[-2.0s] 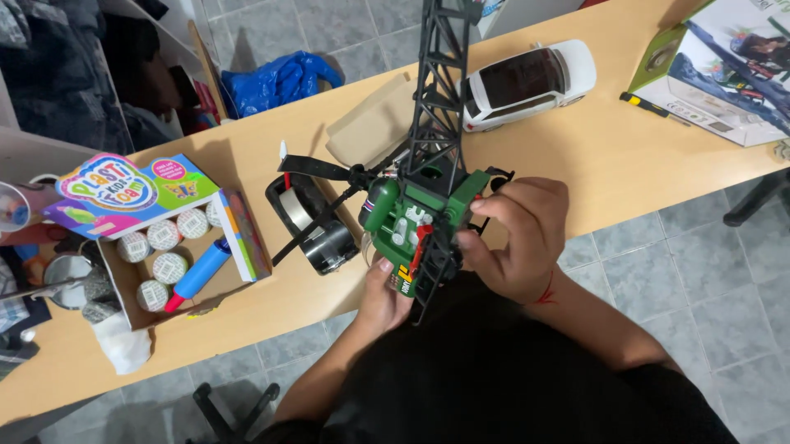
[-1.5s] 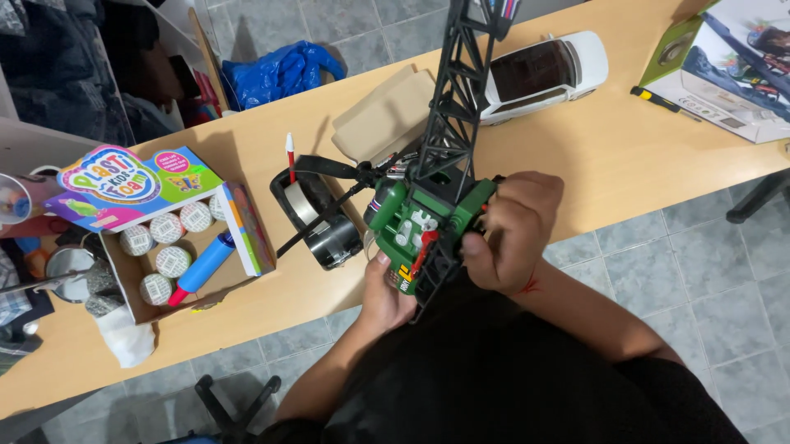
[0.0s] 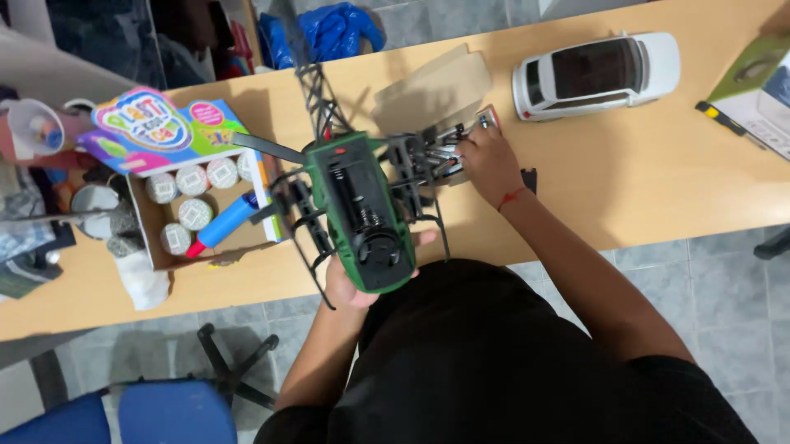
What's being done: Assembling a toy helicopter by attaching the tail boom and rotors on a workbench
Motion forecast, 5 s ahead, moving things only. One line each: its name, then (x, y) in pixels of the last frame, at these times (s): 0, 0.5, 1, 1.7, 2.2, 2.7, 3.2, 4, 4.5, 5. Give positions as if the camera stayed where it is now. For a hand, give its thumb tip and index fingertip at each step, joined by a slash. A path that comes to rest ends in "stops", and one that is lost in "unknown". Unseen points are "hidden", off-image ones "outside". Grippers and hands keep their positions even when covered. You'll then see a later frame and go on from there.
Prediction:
green toy helicopter: (355, 203) (382, 223) (427, 244) (438, 249) (430, 253) (426, 251) (424, 252) (314, 234) (379, 247) (421, 248)
AA battery: hidden hidden (513, 120) (488, 195) (460, 282) (465, 277) (377, 249) (315, 229) (382, 238) (425, 236)
left hand: (343, 231)/(375, 225) (308, 244)/(341, 228) (309, 256)/(338, 243) (351, 237)/(382, 224) (356, 247)/(387, 230) (360, 255)/(392, 234) (364, 257)/(397, 232) (352, 271)/(387, 238) (309, 309)/(347, 262) (359, 296)/(392, 247)
right hand: (458, 154)/(457, 143) (454, 140)/(451, 122) (509, 130)/(520, 117) (467, 278)/(478, 257) (471, 282)/(468, 275) (480, 273)/(489, 266) (459, 281)/(455, 269) (485, 140)/(471, 138) (462, 144)/(462, 127) (538, 206)/(564, 179)

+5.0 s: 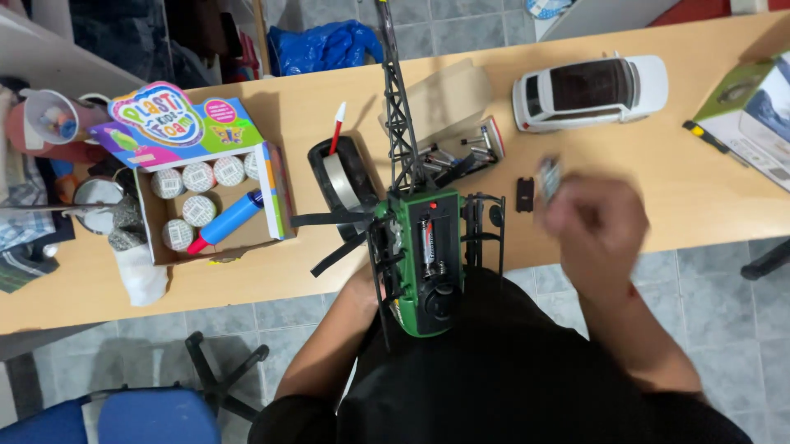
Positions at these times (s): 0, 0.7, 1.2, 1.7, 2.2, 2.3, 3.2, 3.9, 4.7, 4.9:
green toy helicopter: (422, 253) (436, 275) (436, 284) (426, 256) (414, 260) (415, 261) (435, 271) (439, 268) (361, 228) (333, 219)
AA battery: (427, 242) (449, 284) hidden hidden hidden hidden hidden hidden (362, 220) (330, 213)
AA battery: (549, 180) (490, 248) (453, 289) hidden hidden hidden (540, 291) (436, 244) (372, 215) (341, 206)
left hand: (360, 297)/(393, 252) (408, 328)/(450, 255) (405, 330)/(443, 257) (423, 313)/(434, 261) (423, 308)/(425, 249) (426, 311)/(428, 253) (432, 291)/(439, 232) (434, 312)/(447, 239) (416, 295)/(437, 237) (406, 288)/(429, 234)
right hand: (539, 210)/(564, 185) (464, 332)/(463, 285) (456, 334)/(479, 275) (469, 281)/(471, 251) (472, 269)/(467, 264) (476, 275)/(471, 271) (551, 297)/(531, 272) (493, 267)/(492, 257) (530, 178)/(518, 180) (468, 160)/(468, 157)

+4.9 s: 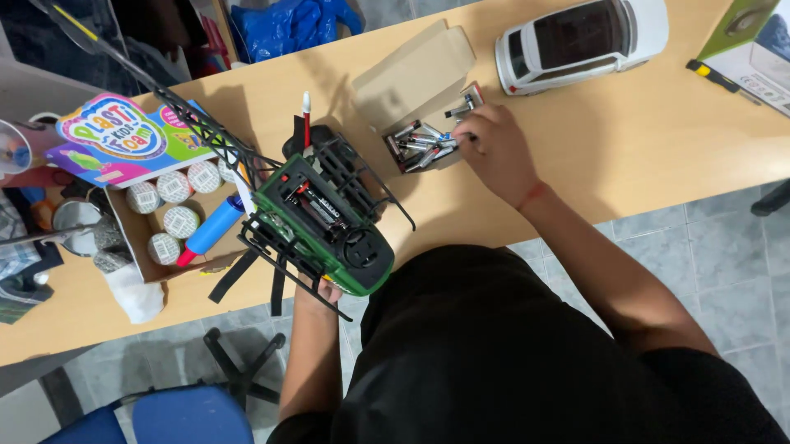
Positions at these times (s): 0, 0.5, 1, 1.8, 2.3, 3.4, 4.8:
green toy helicopter: (318, 220) (326, 217) (392, 222) (449, 251) (459, 266) (460, 277) (464, 273)
AA battery: (315, 213) (326, 210) (398, 213) hidden hidden hidden hidden
AA battery: (325, 205) (335, 201) (410, 206) (475, 236) hidden hidden hidden
AA battery: hidden hidden hidden (480, 274) (501, 304) (518, 306) (528, 306)
left hand: (402, 283)/(422, 221) (319, 302)/(344, 249) (379, 276)/(402, 220) (427, 303)/(457, 253) (438, 321)/(462, 239) (443, 330)/(467, 253) (443, 330)/(462, 248)
right hand: (456, 136)/(456, 133) (412, 133)/(417, 126) (442, 125)/(430, 116) (485, 313)/(487, 296) (498, 331)/(500, 266) (518, 331)/(520, 304) (539, 333)/(531, 338)

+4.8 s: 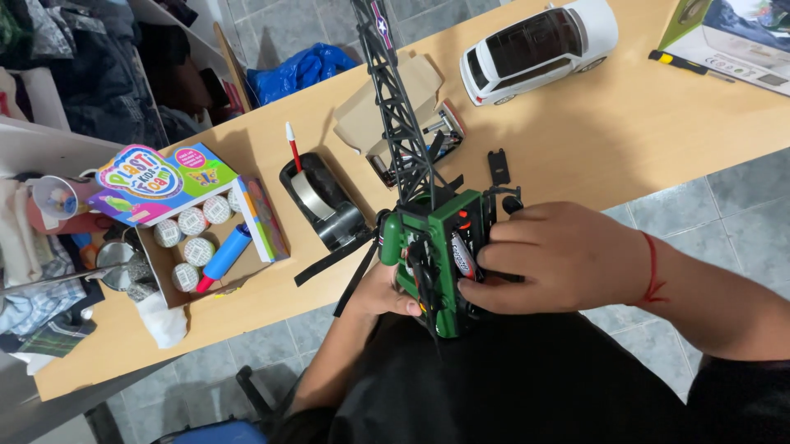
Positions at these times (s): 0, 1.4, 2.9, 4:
green toy helicopter: (437, 255) (437, 263) (537, 175) (742, 173)
left hand: (420, 309)/(436, 234) (427, 324)/(443, 288) (521, 220)/(488, 151) (765, 207)/(755, 100)
right hand: (475, 279)/(467, 284) (478, 291)/(477, 269) (592, 136)/(585, 120) (710, 193)/(730, 148)

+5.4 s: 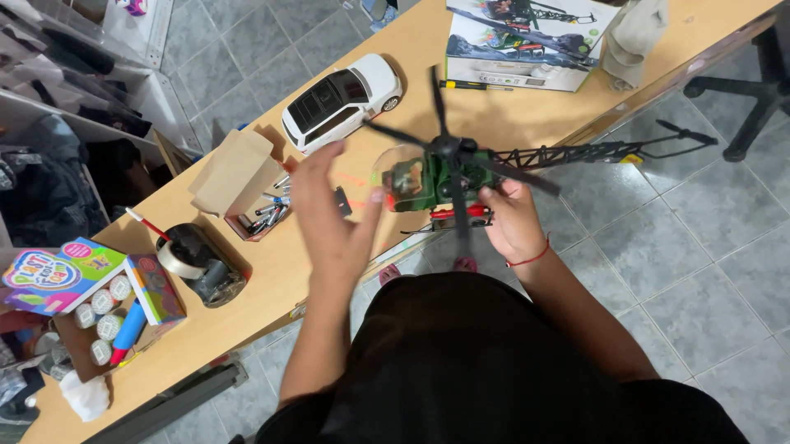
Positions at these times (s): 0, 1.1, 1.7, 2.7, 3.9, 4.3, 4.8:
green toy helicopter: (447, 180) (444, 169) (438, 164) (435, 167) (436, 183) (438, 185) (442, 191)
left hand: (383, 187)/(346, 145) (364, 220)/(359, 195) (361, 218)/(355, 196) (356, 223)/(350, 198) (362, 223)/(359, 173) (381, 223)/(400, 194) (413, 247)/(405, 192)
right hand: (472, 187)/(479, 157) (477, 176)/(475, 142) (470, 169)/(472, 132) (463, 176)/(466, 132) (467, 188)/(468, 150) (472, 191)/(474, 155) (478, 200)/(474, 156)

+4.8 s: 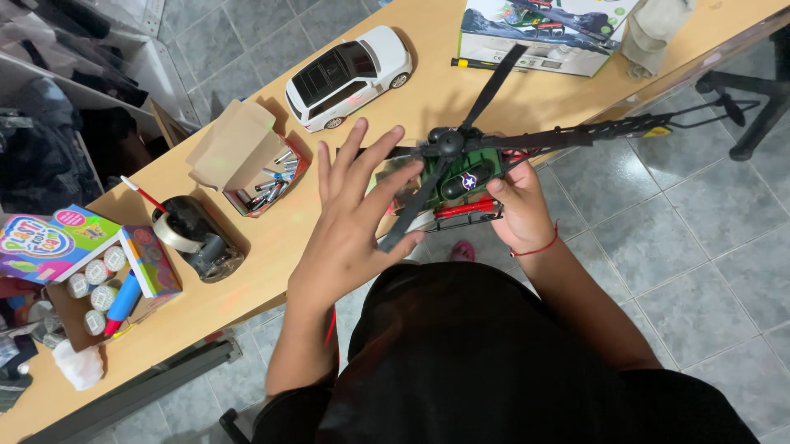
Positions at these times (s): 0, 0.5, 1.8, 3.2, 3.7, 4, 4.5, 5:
green toy helicopter: (454, 171) (453, 162) (399, 163) (283, 240) (279, 221) (281, 213) stops
left hand: (425, 226)/(421, 168) (351, 227)/(312, 168) (306, 222)/(298, 180) (208, 211)/(248, 194) (200, 202)/(241, 182) (191, 197)/(233, 177) stops
right hand: (492, 182)/(489, 136) (491, 165)/(490, 135) (425, 165)/(406, 167) (310, 257)/(325, 212) (308, 235)/(322, 190) (310, 230)/(326, 188) stops

